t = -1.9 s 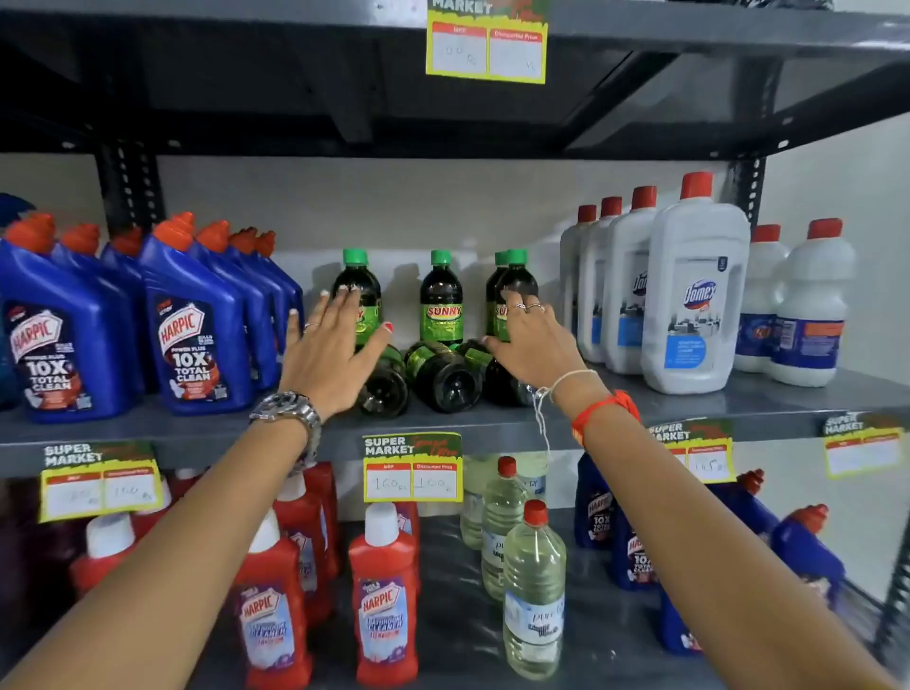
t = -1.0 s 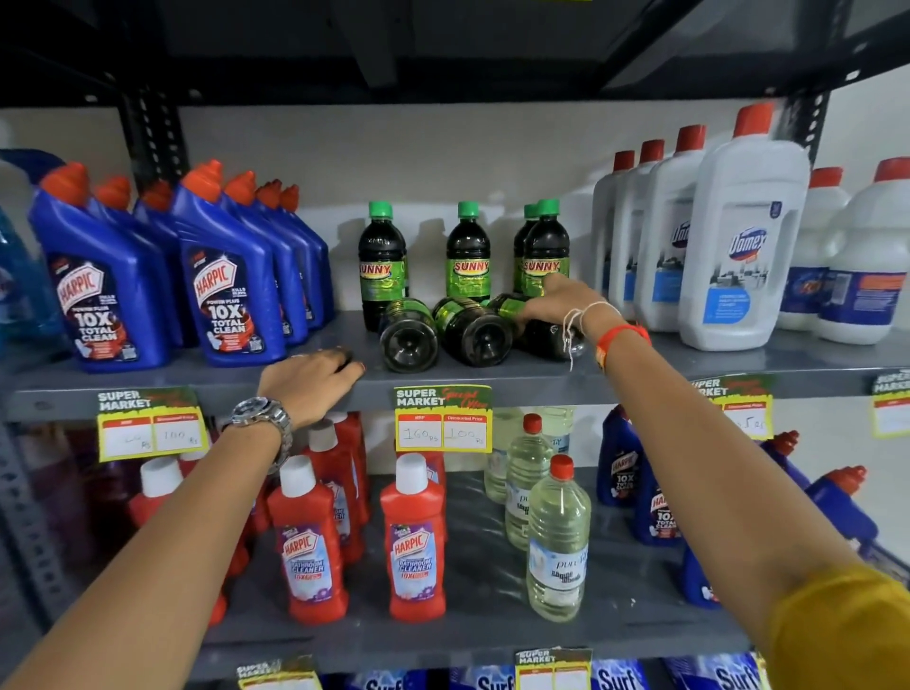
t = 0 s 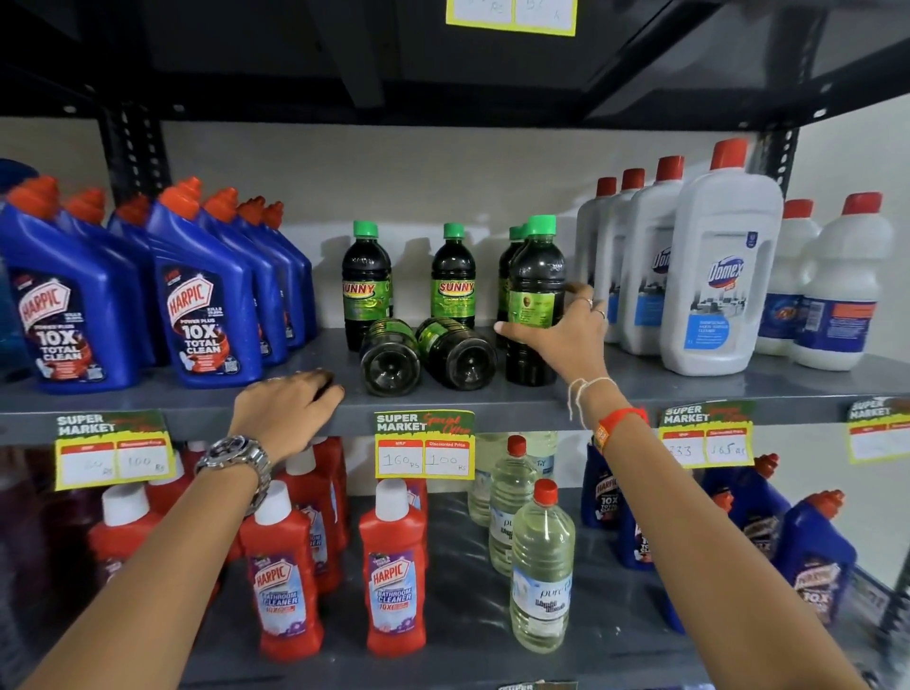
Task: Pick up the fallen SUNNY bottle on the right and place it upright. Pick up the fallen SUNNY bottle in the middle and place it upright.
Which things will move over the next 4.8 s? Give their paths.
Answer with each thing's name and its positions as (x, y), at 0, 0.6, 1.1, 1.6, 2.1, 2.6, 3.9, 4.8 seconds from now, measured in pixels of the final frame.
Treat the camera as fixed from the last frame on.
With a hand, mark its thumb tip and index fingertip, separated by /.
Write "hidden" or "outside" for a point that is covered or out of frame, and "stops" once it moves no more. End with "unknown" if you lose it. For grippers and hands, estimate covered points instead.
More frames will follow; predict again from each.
dark SUNNY bottle with green cap: (455, 353) (455, 353) (455, 353) (455, 353) (458, 356) (452, 345) (457, 305) (457, 303)
left hand: (317, 395)/(335, 373) (327, 390)/(337, 369) (327, 390)/(336, 369) (329, 387)/(337, 370) (337, 383)/(336, 374) stops
right hand: (497, 326)/(561, 291) (498, 331)/(571, 294) (505, 336)/(569, 298) (514, 317)/(587, 277) (419, 341)/(444, 325) (421, 329)/(441, 320) (437, 300)/(498, 266) (428, 333)/(480, 290)

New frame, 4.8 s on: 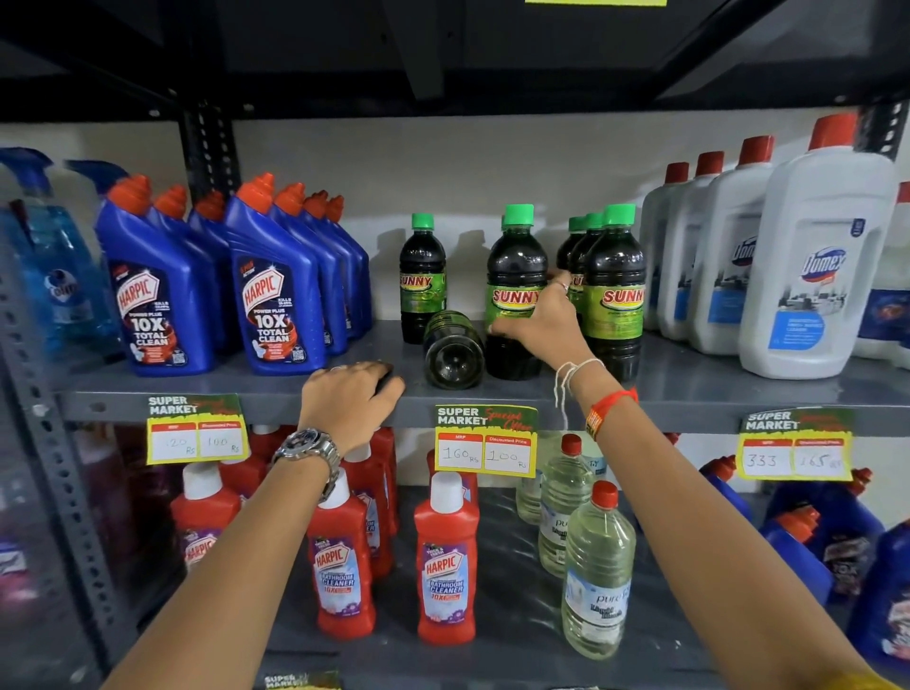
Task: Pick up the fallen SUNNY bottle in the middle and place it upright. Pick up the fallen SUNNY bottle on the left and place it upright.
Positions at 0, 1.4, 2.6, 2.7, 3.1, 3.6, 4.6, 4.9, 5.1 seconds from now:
dark SUNNY bottle with green cap: (454, 350) (455, 355) (421, 294) stops
left hand: (395, 374)/(392, 366) (402, 378)/(387, 383) (403, 378)/(392, 374) (402, 377)/(392, 372) (401, 376)/(389, 373) (402, 377)/(391, 370) (438, 349)/(410, 324) stops
right hand: (488, 326)/(541, 282) (420, 326)/(439, 307) (386, 313)/(451, 275) (395, 307)/(444, 277) (384, 322)/(448, 275) (415, 328)/(456, 268) (501, 351)/(534, 316) (501, 350)/(533, 314) (502, 348)/(544, 305)

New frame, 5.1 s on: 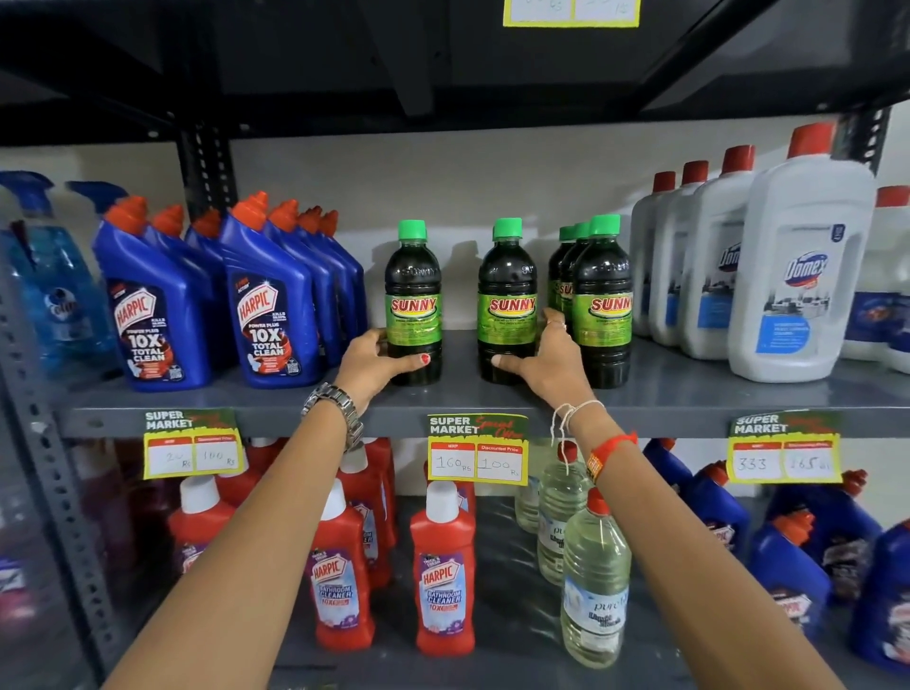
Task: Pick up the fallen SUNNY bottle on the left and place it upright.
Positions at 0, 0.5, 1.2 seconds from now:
left hand: (427, 360)/(399, 333) (411, 392)/(371, 368) (409, 396)/(374, 383)
right hand: (494, 358)/(534, 314) (576, 347)/(644, 311) (568, 358)/(638, 331)

